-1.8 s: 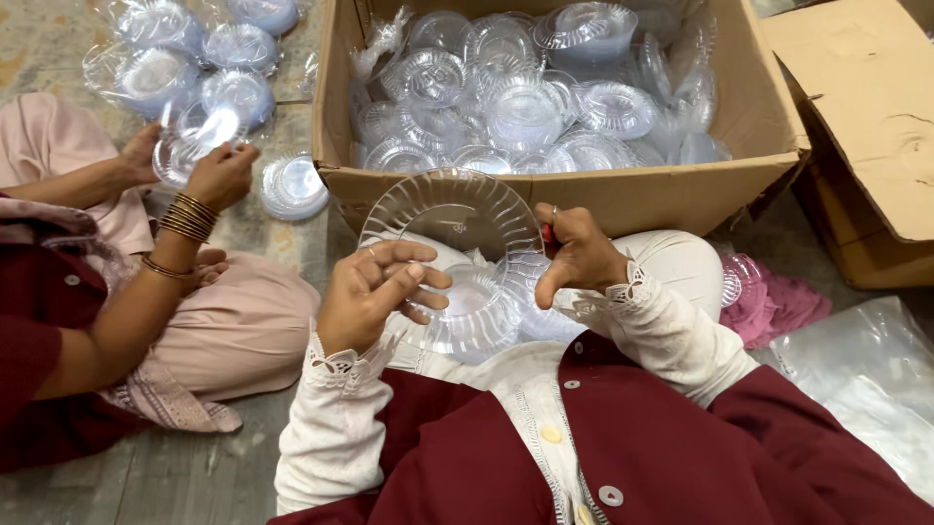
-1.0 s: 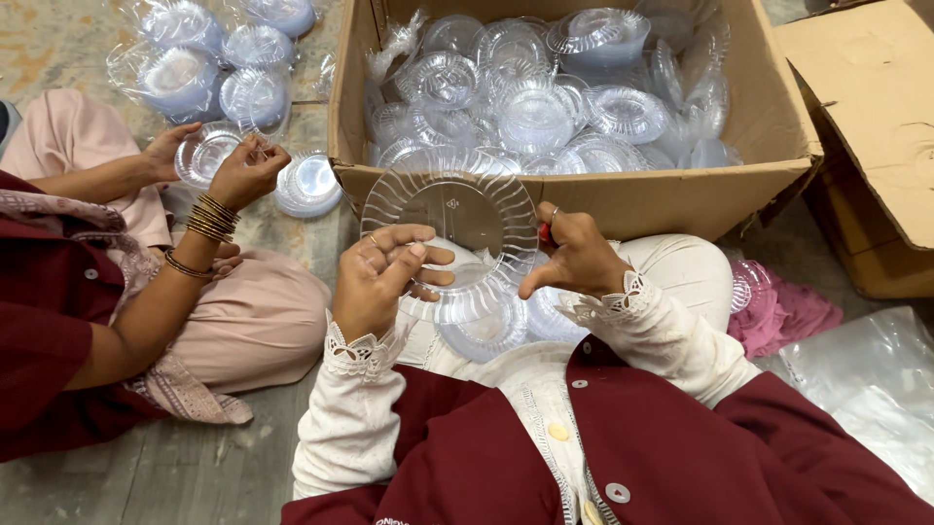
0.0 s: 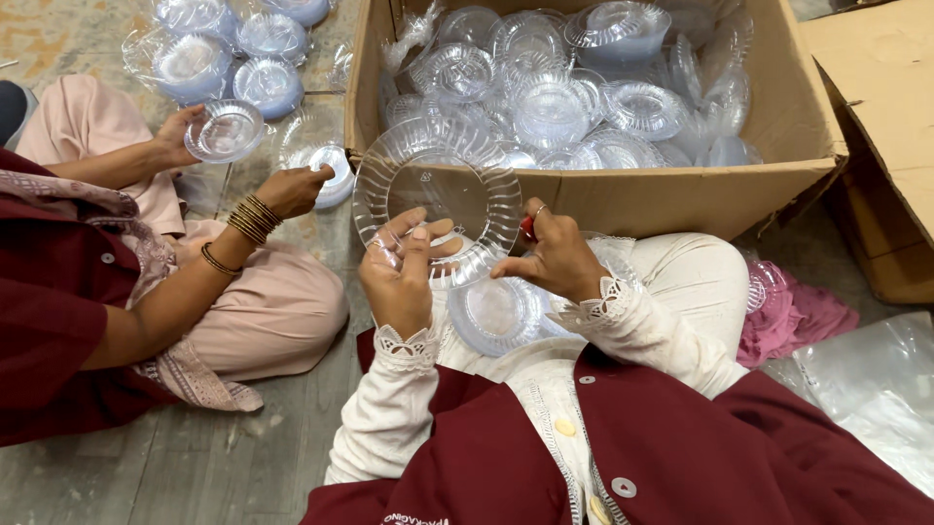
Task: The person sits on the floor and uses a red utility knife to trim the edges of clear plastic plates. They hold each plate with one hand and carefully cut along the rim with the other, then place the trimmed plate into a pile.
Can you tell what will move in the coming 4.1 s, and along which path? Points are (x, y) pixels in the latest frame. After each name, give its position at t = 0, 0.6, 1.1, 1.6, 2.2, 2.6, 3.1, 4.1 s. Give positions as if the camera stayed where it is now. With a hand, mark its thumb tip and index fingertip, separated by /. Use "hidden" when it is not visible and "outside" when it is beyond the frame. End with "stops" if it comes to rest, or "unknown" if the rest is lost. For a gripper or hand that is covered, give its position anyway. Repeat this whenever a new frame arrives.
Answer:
red utility knife: (527, 227) (509, 246) (554, 194) (540, 201) (568, 219) (577, 225) (587, 233) (533, 236)
clear fluted plastic plate: (436, 203) (436, 188) (448, 203) (410, 185) (462, 206) (469, 214) (482, 226) (445, 308)
left hand: (418, 230)/(419, 216) (429, 228)/(425, 210) (417, 228)/(406, 193) (385, 223)/(374, 203) (356, 223)/(420, 214) (394, 230)/(421, 220) (418, 244)/(434, 229) (413, 280)/(409, 253)
right hand: (496, 275)/(528, 228) (482, 260)/(508, 246) (527, 194)/(528, 199) (519, 201)/(515, 201) (537, 207)/(537, 212) (554, 214)/(547, 217) (561, 224)/(552, 220) (510, 246)/(518, 244)

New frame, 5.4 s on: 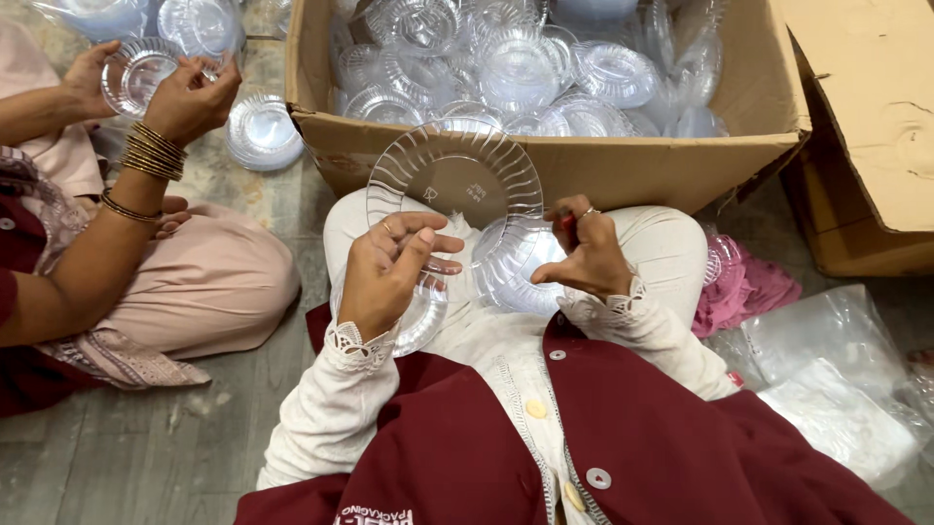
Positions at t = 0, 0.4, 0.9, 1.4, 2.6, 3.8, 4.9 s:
red utility knife: (566, 223) (536, 225) (525, 219) (515, 218) (565, 182) (538, 230) (532, 228)
clear fluted plastic plate: (454, 203) (442, 190) (435, 185) (429, 173) (448, 203) (446, 241) (440, 235)
left hand: (427, 233)/(439, 225) (418, 223)/(432, 216) (414, 212)/(426, 202) (416, 204)/(425, 192) (407, 179)/(425, 173) (402, 204)/(424, 205) (394, 206)/(414, 205)
right hand: (531, 281)/(552, 220) (509, 265)/(540, 230) (496, 260)/(521, 216) (481, 257)/(515, 214) (533, 191)/(538, 178) (533, 283)/(545, 234) (513, 288)/(537, 235)

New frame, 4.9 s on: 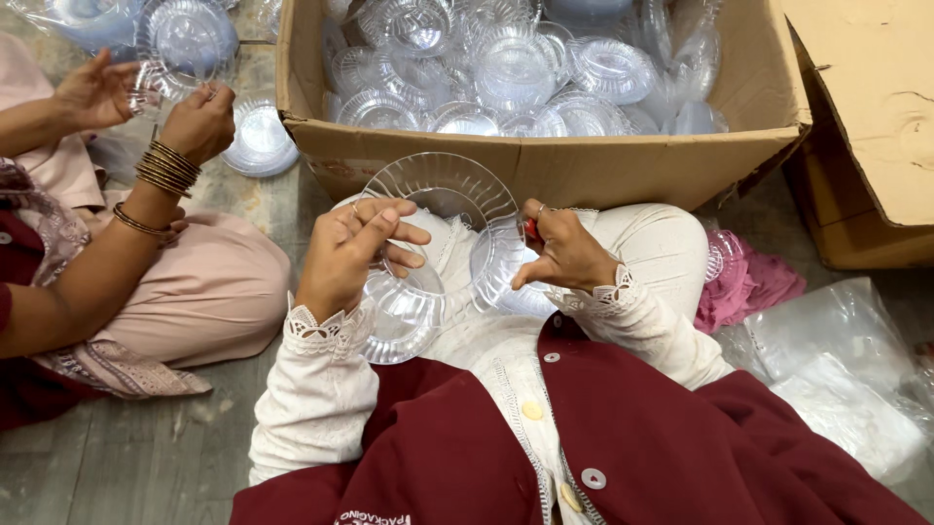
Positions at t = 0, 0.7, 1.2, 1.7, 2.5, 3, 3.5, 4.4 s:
red utility knife: (530, 229) (526, 233) (522, 233) (515, 227) (507, 217) (491, 218) (456, 243) (479, 214)
clear fluted plastic plate: (438, 238) (433, 229) (431, 229) (424, 213) (414, 200) (406, 186) (396, 165) (390, 162)
left hand: (390, 211)/(410, 209) (382, 210)/(401, 204) (380, 210)/(400, 203) (373, 203)/(390, 193) (362, 197)/(378, 184) (358, 196)/(370, 180) (357, 198)/(359, 175) (375, 217)/(392, 196)
right hand: (512, 290)/(536, 236) (515, 280)/(530, 239) (501, 285)/(524, 237) (490, 274)/(519, 231) (481, 260)/(512, 224) (460, 250)/(497, 216) (439, 254)/(458, 233) (447, 246)/(479, 213)

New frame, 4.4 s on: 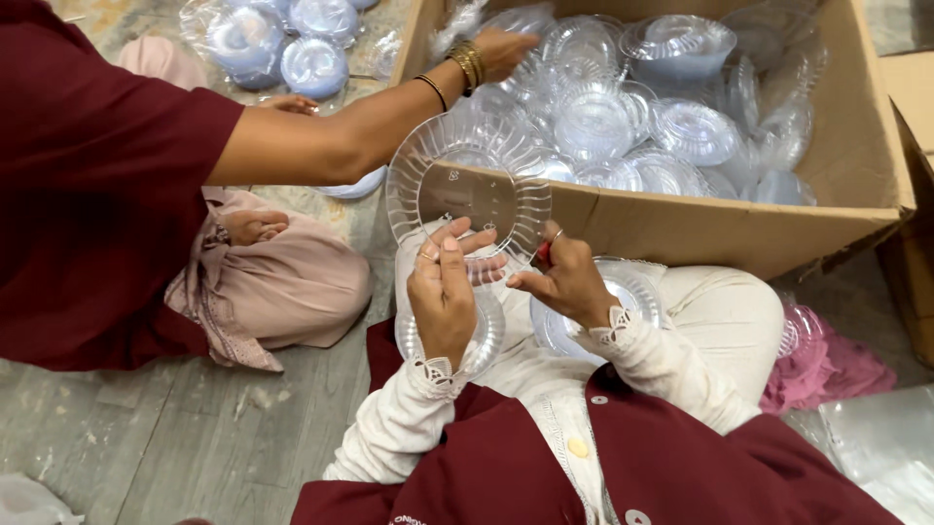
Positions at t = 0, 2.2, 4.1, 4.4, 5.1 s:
red utility knife: (543, 254) hidden hidden hidden (547, 135)
clear fluted plastic plate: (468, 195) (443, 317) (461, 285) (445, 315) (444, 324)
left hand: (450, 244)/(466, 226) (448, 273)/(449, 265) (449, 265)/(441, 270) (445, 271)/(437, 276) (463, 273)/(452, 271)
right hand: (508, 280)/(543, 252) (486, 240)/(490, 251) unknown

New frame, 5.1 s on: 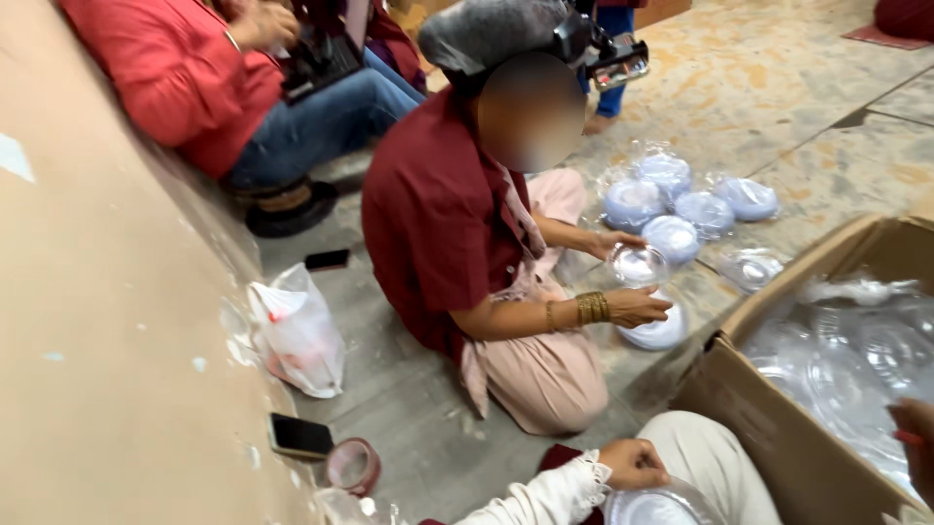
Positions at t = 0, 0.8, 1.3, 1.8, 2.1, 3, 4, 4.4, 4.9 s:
red utility knife: (911, 439) (823, 445) (851, 487) (838, 499) (836, 500) (846, 520) outside outside outside
clear fluted plastic plate: (660, 512) outside stops
clear fluted plastic plate: hidden (742, 385) (760, 427) (722, 471) (739, 430) (738, 438) (758, 506) outside outside
left hand: (698, 485)/(683, 473) (696, 423)/(697, 395) (677, 414)/(704, 431) (666, 387)/(695, 424) (705, 433)/(717, 420) (708, 451)/(721, 445) (718, 508)/(736, 519) outside outside
right hand: (861, 407)/(861, 417) (786, 418)/(788, 421) (803, 455)/(805, 451) (789, 476)/(787, 459) (788, 468)/(788, 466) (805, 487)/(799, 496) outside outside outside

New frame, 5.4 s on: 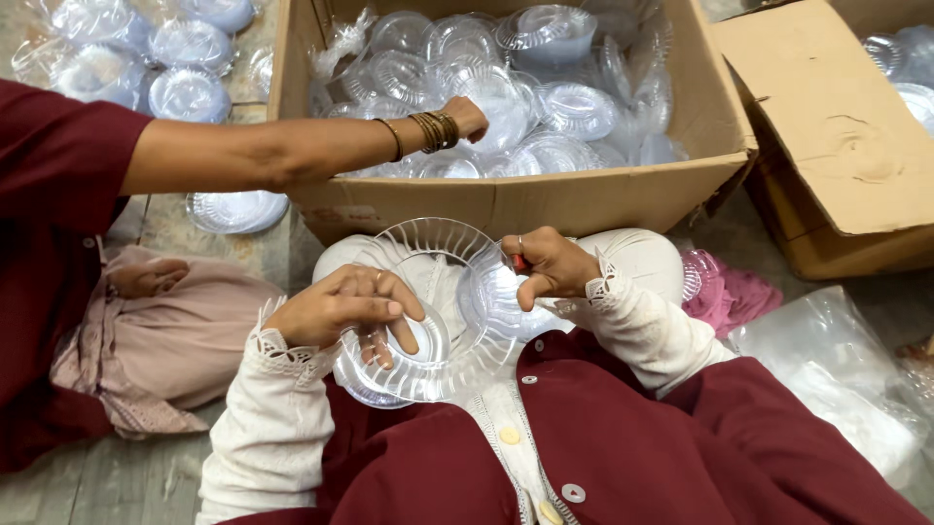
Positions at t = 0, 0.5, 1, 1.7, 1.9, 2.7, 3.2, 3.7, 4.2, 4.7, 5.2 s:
red utility knife: (518, 261) (518, 263) (526, 241) (518, 251) (516, 250) (512, 253) (507, 252) (500, 260) (548, 252) (534, 266) (521, 280)
clear fluted plastic plate: (433, 309) (423, 260) (431, 245) (425, 233) (421, 229) (424, 214) (419, 227) (411, 221) (449, 264) (442, 256) (430, 236)
left hand: (394, 310)/(413, 317) (394, 276)/(412, 277) (402, 266)/(421, 262) (405, 263)/(421, 255) (405, 259)/(421, 250) (420, 254)/(429, 241) (418, 260)/(427, 246) (418, 257)/(425, 240) (423, 287)/(442, 282) (423, 282)/(440, 275) (414, 263)/(429, 254)
right hand: (528, 310)/(530, 263) (513, 318)/(521, 265) (503, 302)/(534, 251) (495, 293)/(523, 259) (494, 292)/(523, 259) (482, 289)/(515, 256) (482, 276)/(506, 254) (473, 281)/(499, 270) (534, 308)/(557, 259) (525, 298)/(538, 270) (514, 302)/(527, 283)

